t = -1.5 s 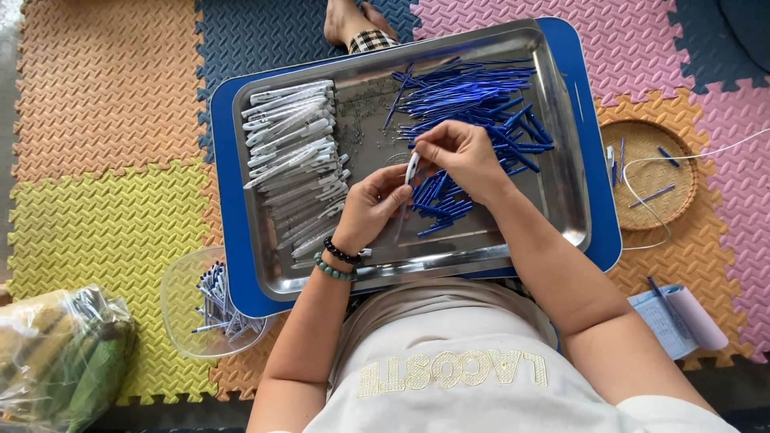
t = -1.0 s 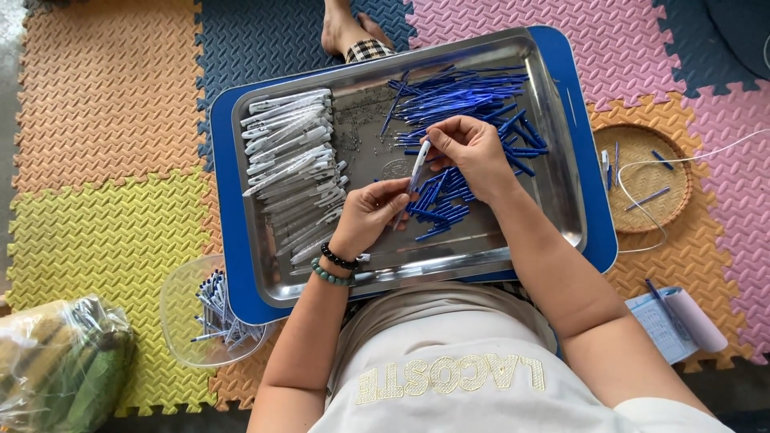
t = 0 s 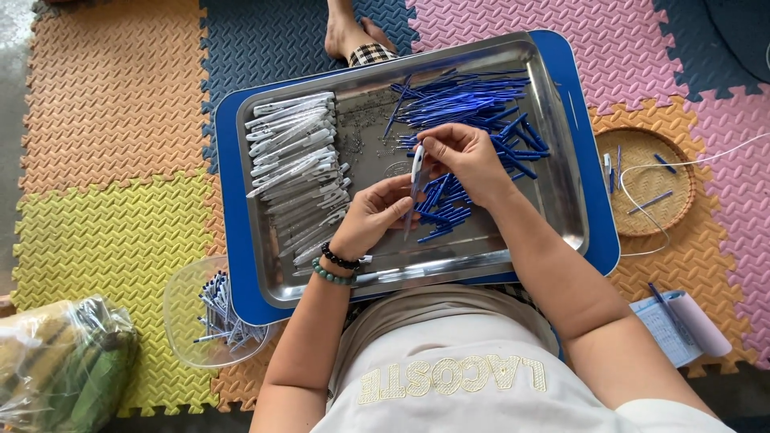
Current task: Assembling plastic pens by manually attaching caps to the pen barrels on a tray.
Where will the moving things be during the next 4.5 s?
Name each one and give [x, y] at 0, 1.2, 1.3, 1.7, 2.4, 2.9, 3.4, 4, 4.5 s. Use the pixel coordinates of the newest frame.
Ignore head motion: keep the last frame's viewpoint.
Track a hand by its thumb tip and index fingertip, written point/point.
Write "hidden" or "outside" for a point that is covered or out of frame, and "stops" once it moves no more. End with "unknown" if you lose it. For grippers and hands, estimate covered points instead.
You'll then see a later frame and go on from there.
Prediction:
clear pen barrel with white clip: [413, 190] [166, 260] [168, 291] hidden hidden hidden hidden hidden hidden
clear pen barrel with white clip: hidden [328, 264] [328, 264] [328, 264] [334, 259] [395, 193] [398, 204] [374, 189] [386, 194]
thin blue ink refill: hidden hidden hidden hidden hidden hidden hidden [387, 112] [397, 130]
left hand: [407, 197]/[412, 175] [176, 269]/[176, 262] [176, 299]/[175, 295] [188, 260]/[172, 246] [341, 259]/[346, 251] [393, 183]/[386, 152] [399, 194]/[393, 167] [374, 180]/[354, 142] [387, 180]/[378, 149]
right hand: [426, 140]/[421, 136] [382, 147]/[376, 143] [385, 147]/[382, 148] [384, 174]/[384, 171] [401, 160]/[397, 152] [418, 136]/[421, 127] [400, 162]/[402, 152] [388, 112]/[401, 115] [398, 114]/[401, 109]

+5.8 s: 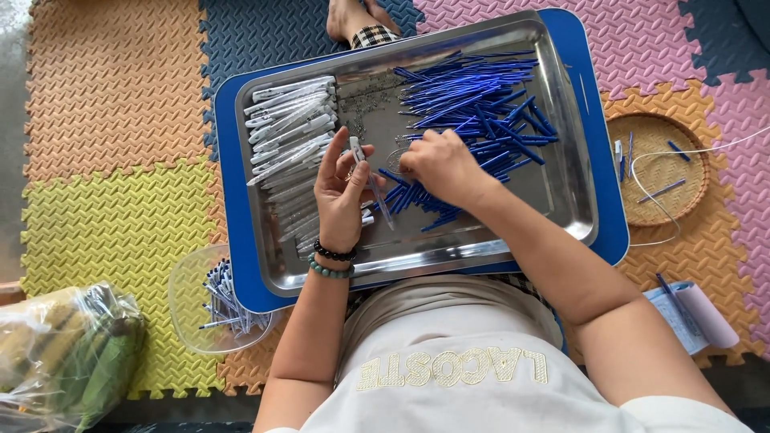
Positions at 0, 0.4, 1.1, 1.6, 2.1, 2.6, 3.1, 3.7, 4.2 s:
clear pen barrel with white clip: [372, 183] [372, 184] [373, 182] [393, 188] [412, 204] [412, 203] [409, 203] [408, 202] [405, 207]
short blue pen plunger: hidden hidden [388, 155] [399, 147] [419, 160] [418, 151] [411, 151] [408, 159] hidden
left hand: [362, 164]/[340, 131] [361, 166]/[338, 132] [354, 164]/[342, 134] [385, 174]/[374, 140] [412, 194]/[409, 157] [412, 195]/[411, 160] [408, 190]/[406, 163] [403, 187]/[404, 164] [401, 187]/[404, 165]
right hand: [403, 174]/[408, 168] [406, 172]/[406, 162] [387, 146]/[393, 141] [412, 142]/[409, 141] [426, 142]/[420, 141] [418, 143]/[414, 130] [413, 142]/[409, 133] [409, 156]/[407, 154] [406, 159]/[406, 154]

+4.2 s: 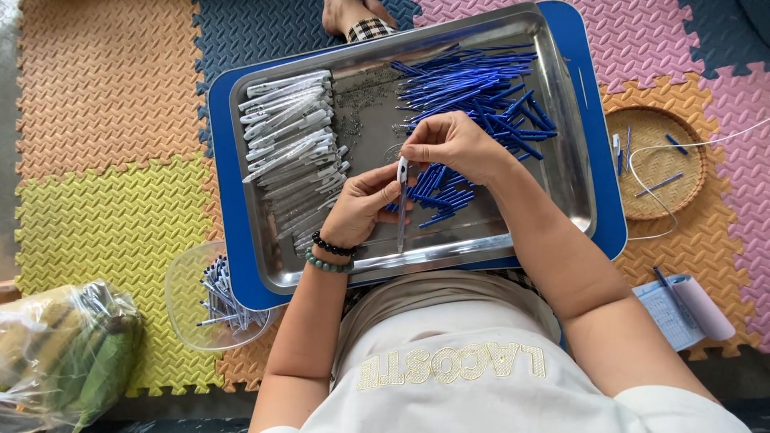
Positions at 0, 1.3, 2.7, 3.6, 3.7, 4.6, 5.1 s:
clear pen barrel with white clip: [402, 203] [240, 215] hidden hidden hidden hidden hidden
clear pen barrel with white clip: hidden [336, 237] [413, 193] [405, 195] [405, 196] [399, 190] [391, 180]
left hand: [397, 182]/[401, 161] [254, 196]/[246, 182] [412, 175]/[409, 146] [404, 172]/[405, 146] [406, 176]/[408, 151] [390, 168]/[386, 136] [379, 158]/[373, 127]
right hand: [402, 154]/[402, 150] [444, 133]/[436, 124] [425, 142]/[422, 141] [443, 124]/[437, 125] [444, 126]/[437, 126] [415, 149]/[417, 144] [409, 175]/[409, 162]

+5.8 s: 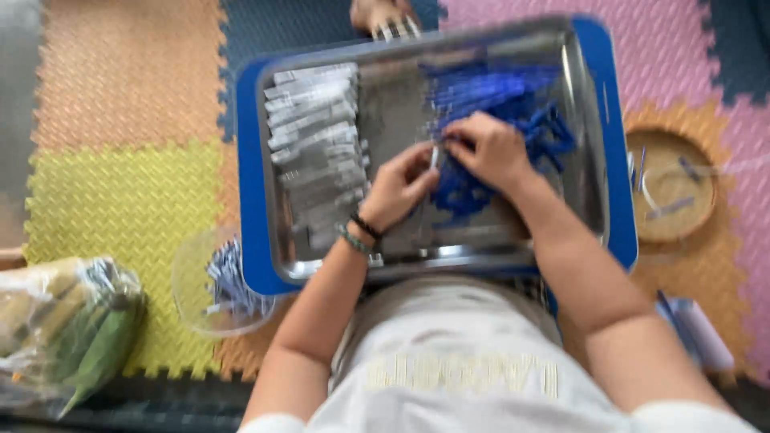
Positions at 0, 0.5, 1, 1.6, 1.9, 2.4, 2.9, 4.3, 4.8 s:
clear pen barrel with white clip: [433, 183] [428, 203] [429, 194] [430, 202] [431, 202] [431, 203] [426, 199] [215, 187] hidden
short blue pen plunger: hidden hidden hidden [454, 143] [451, 145] [448, 150] [441, 156] hidden hidden
left hand: [439, 186]/[438, 168] [433, 182]/[429, 157] [436, 177]/[430, 151] [434, 185]/[435, 154] [434, 186]/[436, 156] [435, 190]/[437, 161] [429, 182]/[431, 167] [227, 194]/[217, 179] [235, 220]/[229, 210]
right hand: [449, 158]/[449, 145] [443, 164]/[441, 150] [443, 159]/[440, 146] [461, 133]/[462, 116] [461, 135]/[461, 121] [454, 138]/[455, 125] [446, 146]/[446, 136] [439, 169]/[436, 171] [432, 173]/[438, 167]

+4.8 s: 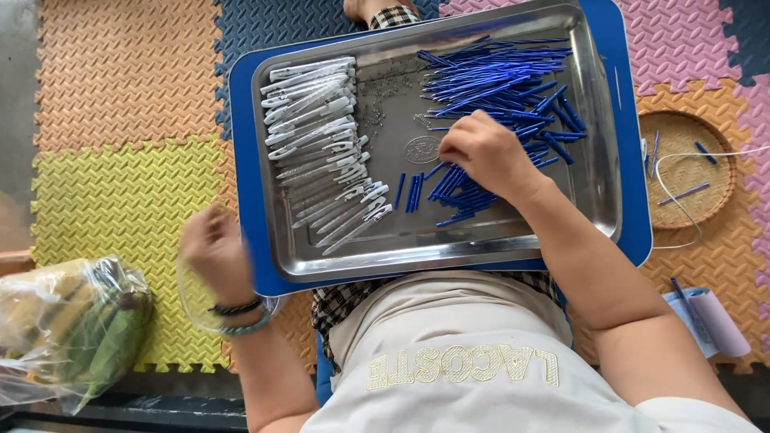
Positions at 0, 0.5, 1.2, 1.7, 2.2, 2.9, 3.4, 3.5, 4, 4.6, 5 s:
clear pen barrel with white clip: [357, 230] [351, 185] [426, 190] [423, 186] [418, 185] [424, 202] [423, 187] [424, 185] [432, 192] stops
left hand: [237, 211]/[231, 202] [365, 180]/[363, 164] [432, 172]/[429, 148] [423, 170]/[420, 138] [419, 168]/[416, 137] [429, 182]/[431, 150] [423, 176]/[409, 129] [421, 178]/[406, 130] [436, 189]/[434, 153] [436, 191]/[434, 156] [435, 186]/[434, 161]
right hand: [436, 157]/[442, 150] [454, 122]/[454, 111] [436, 147]/[435, 138] [446, 117]/[454, 117] [442, 124]/[436, 125] [443, 130]/[430, 124] [451, 147]/[453, 140] [448, 141]/[449, 136] [451, 133]/[446, 118] [450, 131]/[447, 113] [445, 137]/[442, 123]

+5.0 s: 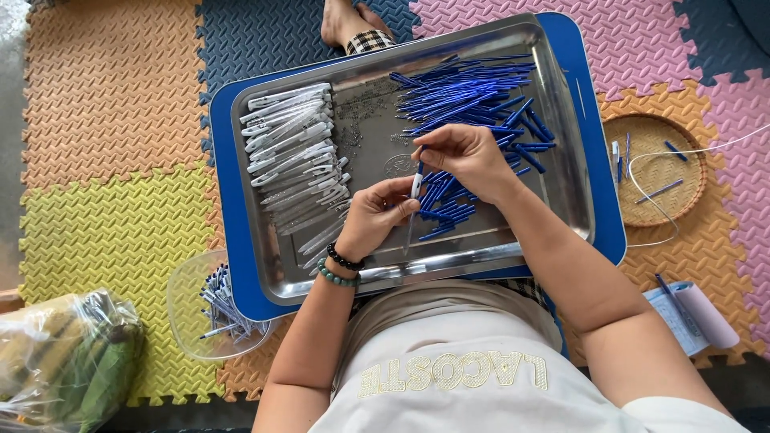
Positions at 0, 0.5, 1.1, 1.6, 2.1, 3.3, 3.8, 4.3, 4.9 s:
clear pen barrel with white clip: [411, 210] [411, 190] [408, 190] [409, 193] [406, 191] hidden hidden hidden hidden
clear pen barrel with white clip: hidden hidden hidden hidden hidden [332, 231] [355, 185] [383, 171] [403, 187]
short blue pen plunger: [421, 161] [429, 142] hidden hidden hidden hidden hidden hidden hidden
left hand: [416, 202]/[414, 177] [408, 196]/[410, 180] [405, 194]/[408, 180] [405, 196]/[409, 183] [401, 196]/[405, 182] [324, 228]/[327, 216] [368, 201]/[359, 169] [392, 179]/[378, 147] [410, 197]/[404, 163]
right hand: [421, 155]/[417, 142] [434, 134]/[426, 127] [430, 138]/[425, 142] [430, 142]/[424, 145] [430, 142]/[422, 143] [412, 149]/[416, 145] [423, 140]/[417, 128] [405, 151]/[409, 150] [417, 139]/[418, 130]

